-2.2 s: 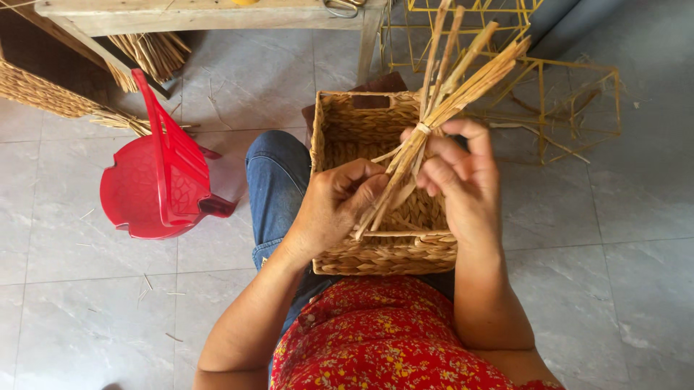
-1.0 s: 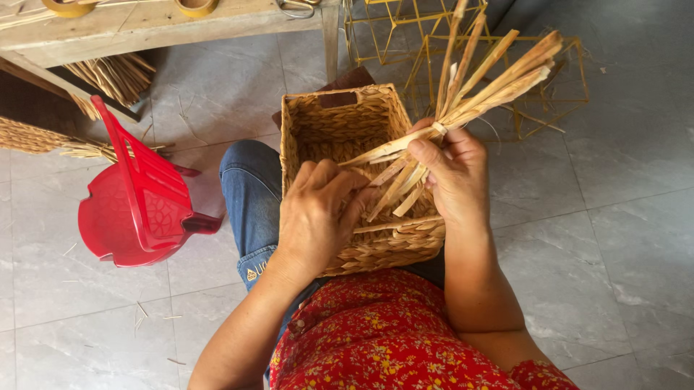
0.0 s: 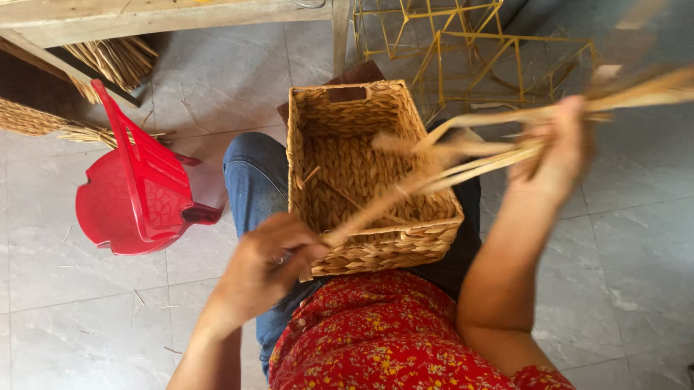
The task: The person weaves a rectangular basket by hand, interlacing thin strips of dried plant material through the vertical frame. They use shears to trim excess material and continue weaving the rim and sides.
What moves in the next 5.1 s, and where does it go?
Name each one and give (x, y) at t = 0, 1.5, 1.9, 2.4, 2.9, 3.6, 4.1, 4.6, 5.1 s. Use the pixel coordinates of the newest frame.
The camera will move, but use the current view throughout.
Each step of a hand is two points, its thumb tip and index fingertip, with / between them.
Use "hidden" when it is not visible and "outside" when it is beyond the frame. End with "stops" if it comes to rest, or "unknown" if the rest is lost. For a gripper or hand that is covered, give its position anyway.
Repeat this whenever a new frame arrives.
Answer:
rectangular woven basket: (369, 175) (369, 175) (369, 175) (367, 170) (358, 167) (360, 163) (358, 163) (360, 161) (359, 167)
tied bundle of dried plant strips: (548, 121) (439, 59) stops
single dried plant strip: (407, 190) (415, 196) (433, 207) (394, 228) (348, 236) (353, 235) (337, 220) (346, 226) (337, 190)
left hand: (320, 250)/(320, 249) (332, 243)/(329, 238) (331, 238)/(324, 235) (274, 239)/(275, 228) (298, 240)/(305, 226) (305, 233)/(308, 223) (306, 235)/(304, 222) (308, 219)/(306, 217) (309, 227)/(307, 221)
right hand: (576, 103)/(561, 112) (493, 150)/(477, 160) (533, 160)/(550, 137) (409, 242)/(409, 234) (339, 234)/(344, 227) (328, 244)/(322, 234) (312, 222)/(317, 217) (345, 237)/(344, 216) (331, 189)/(322, 191)

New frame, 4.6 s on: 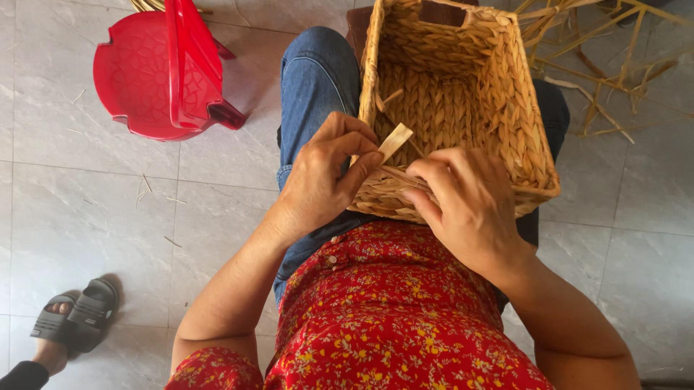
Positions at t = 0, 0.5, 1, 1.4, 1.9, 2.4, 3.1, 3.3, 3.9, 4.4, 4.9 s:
single dried plant strip: (418, 181) (432, 138) (408, 66) (420, 64) (401, 94) (401, 93) (398, 101) (399, 104) (396, 122) (405, 123) (394, 123)
left hand: (377, 161)/(374, 157) (379, 170)/(378, 162) (381, 162)/(376, 163) (381, 159)/(374, 156) (371, 180)/(371, 166) (370, 177)/(373, 151) (369, 181)/(371, 160) (370, 181)/(373, 155) (373, 183)/(369, 159) (377, 182)/(378, 162) (374, 161)/(369, 160)
right hand: (408, 192)/(420, 170) (431, 135)/(415, 134) (391, 124)/(378, 106) (421, 65)/(409, 80) (392, 126)/(386, 124) (384, 130)/(379, 128) (379, 143)/(374, 142) (377, 144)/(371, 143) (375, 153)/(375, 143) (379, 163)/(374, 153) (380, 197)/(391, 186)

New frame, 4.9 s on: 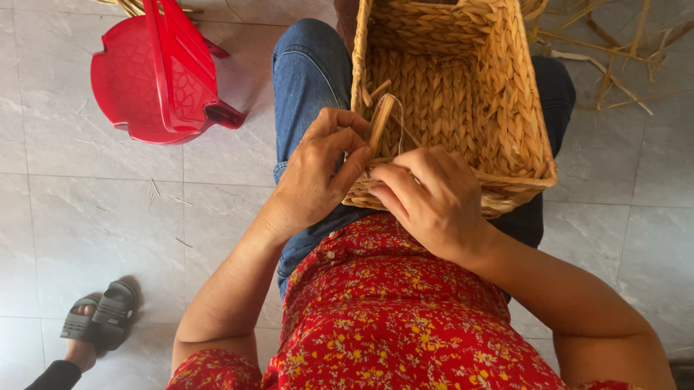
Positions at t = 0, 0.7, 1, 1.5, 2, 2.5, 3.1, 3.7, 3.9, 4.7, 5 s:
single dried plant strip: (383, 114) (376, 258) (415, 264) (471, 99) (400, 61) (396, 75) (396, 84) (385, 90) (390, 91) (380, 118) (384, 130)
left hand: (366, 155)/(361, 154) (367, 156)/(358, 154) (366, 170)/(366, 154) (371, 172)/(372, 158) (373, 160)/(368, 159) (378, 156)/(366, 157) (372, 176)/(368, 158) (372, 173)/(363, 146) (372, 175)/(363, 147) (370, 176)/(371, 151) (378, 164)/(372, 154)
right hand: (374, 191)/(384, 180) (395, 256)/(382, 245) (374, 235)/(370, 214) (414, 113)/(402, 113) (406, 28)/(405, 34) (389, 62)/(390, 55) (398, 81)/(389, 88) (386, 89)/(378, 99) (385, 91)/(377, 101) (375, 128)/(370, 129) (382, 139)/(369, 135)

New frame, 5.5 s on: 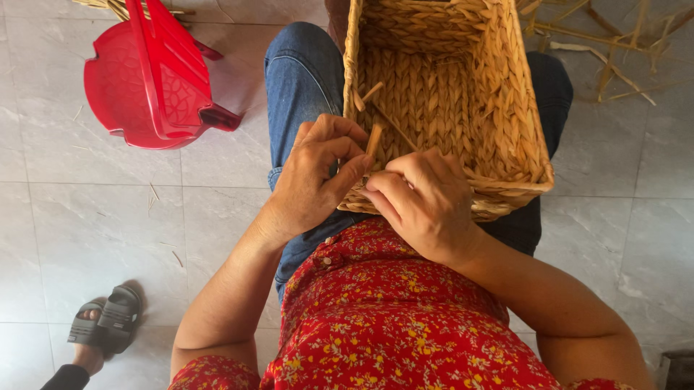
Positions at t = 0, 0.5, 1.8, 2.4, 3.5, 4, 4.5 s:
single dried plant strip: (374, 143) (389, 236) (421, 98) (390, 70) (395, 109) (393, 109) (386, 131)
left hand: (367, 163)/(362, 162) (371, 165)/(360, 162) (376, 184)/(374, 171) (375, 162)/(371, 161) (375, 179)/(368, 162) (372, 177)/(370, 169) (371, 177)/(368, 160)
right hand: (366, 195)/(375, 184) (397, 261)/(409, 265) (430, 105)/(430, 110) (381, 100)/(373, 87) (399, 105)/(393, 108) (400, 104)/(393, 106) (391, 140)/(380, 137)

